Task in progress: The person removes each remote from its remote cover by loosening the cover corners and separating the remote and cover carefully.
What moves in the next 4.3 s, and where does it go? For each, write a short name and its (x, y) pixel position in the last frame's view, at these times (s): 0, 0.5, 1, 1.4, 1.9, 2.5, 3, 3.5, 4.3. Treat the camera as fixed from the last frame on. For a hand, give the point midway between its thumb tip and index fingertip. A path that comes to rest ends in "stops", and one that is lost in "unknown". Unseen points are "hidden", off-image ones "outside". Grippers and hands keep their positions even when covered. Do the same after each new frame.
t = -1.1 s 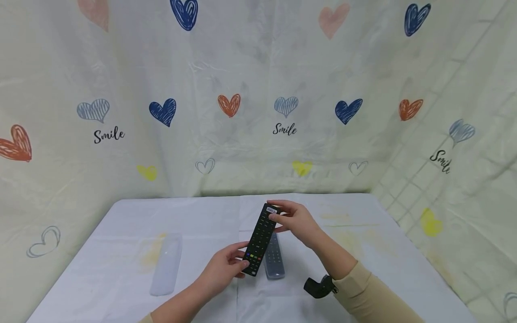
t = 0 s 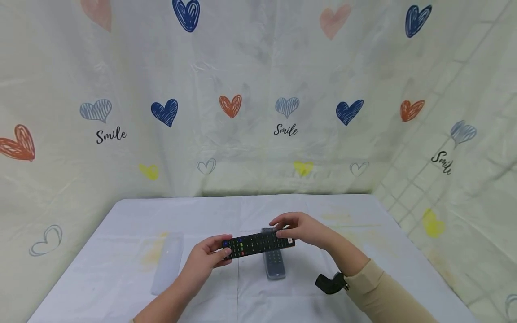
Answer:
black remote with white label: (258, 243) (268, 256) (262, 251) (255, 243) (250, 240) (238, 251) (229, 258) (224, 260) (233, 266)
left hand: (238, 244) (246, 247) (237, 225) (240, 221) (238, 216) (233, 231) (231, 245) (230, 247) (240, 234)
right hand: (279, 231) (271, 252) (263, 242) (259, 229) (254, 227) (245, 238) (241, 246) (240, 249) (261, 236)

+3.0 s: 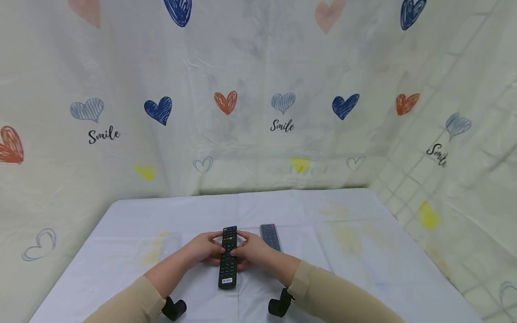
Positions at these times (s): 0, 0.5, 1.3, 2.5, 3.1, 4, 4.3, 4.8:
black remote with white label: (229, 257) (222, 260) (238, 271) stops
black remote with red power button: (271, 241) (271, 241) (271, 241) (271, 241) (288, 244) (285, 224) (283, 225) (273, 222)
translucent silicone remote cover: (271, 241) (271, 241) (271, 241) (271, 241) (281, 247) (275, 226) (273, 226) (268, 224)
left hand: (230, 243) (228, 245) (238, 232) (271, 247) (272, 243) (264, 220) stops
right hand: (240, 244) (239, 247) (260, 233) (286, 242) (284, 244) (279, 222) (277, 222) (275, 220)

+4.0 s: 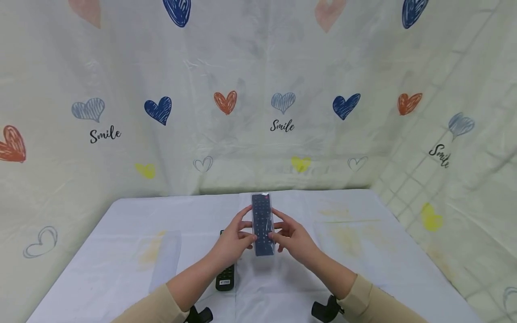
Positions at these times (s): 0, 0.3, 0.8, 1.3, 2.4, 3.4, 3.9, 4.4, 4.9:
black remote with red power button: (263, 224) (261, 225) (256, 223) (260, 226) (261, 230) (255, 229) (261, 235) (269, 239) (273, 251)
translucent silicone remote cover: (263, 226) (260, 227) (255, 224) (259, 228) (261, 232) (254, 231) (263, 236) (274, 239) (278, 255)
left hand: (262, 220) (260, 221) (259, 217) (260, 220) (262, 226) (254, 221) (254, 233) (257, 237) (264, 252)
right hand: (277, 223) (276, 223) (273, 221) (273, 226) (274, 230) (273, 229) (274, 234) (270, 240) (272, 234)

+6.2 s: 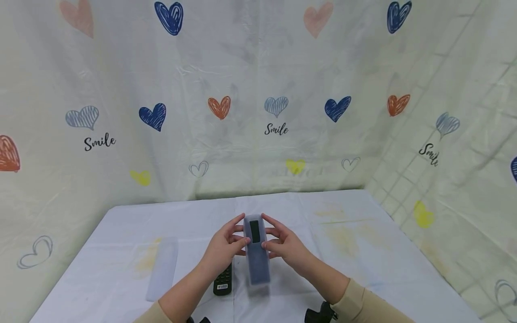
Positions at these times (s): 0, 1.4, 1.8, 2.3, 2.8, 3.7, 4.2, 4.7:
left hand: (254, 226) (255, 223) (256, 226) (253, 226) (253, 227) (264, 233) stops

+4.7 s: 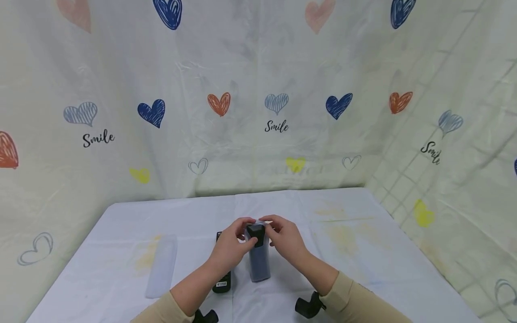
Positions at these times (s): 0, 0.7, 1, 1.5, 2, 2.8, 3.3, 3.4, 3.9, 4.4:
left hand: (263, 231) (263, 231) (258, 233) (258, 238) (258, 245) (260, 245) (260, 249) (260, 251) (264, 245) (265, 237)
right hand: (269, 225) (269, 226) (272, 230) (274, 236) (274, 242) (272, 241) (273, 245) (273, 246) (273, 243) (274, 238)

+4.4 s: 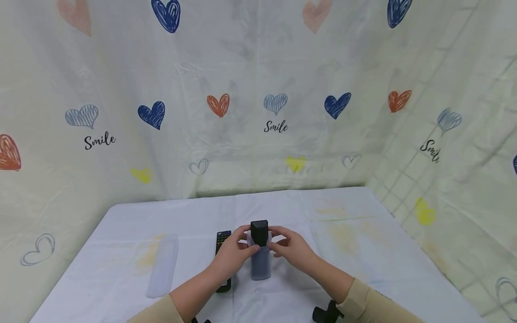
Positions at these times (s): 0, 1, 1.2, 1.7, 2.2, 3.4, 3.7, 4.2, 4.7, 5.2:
left hand: (264, 237) (264, 226) (266, 226) (266, 228) (264, 229) (259, 236) (258, 236) (258, 244) (257, 248) (263, 235)

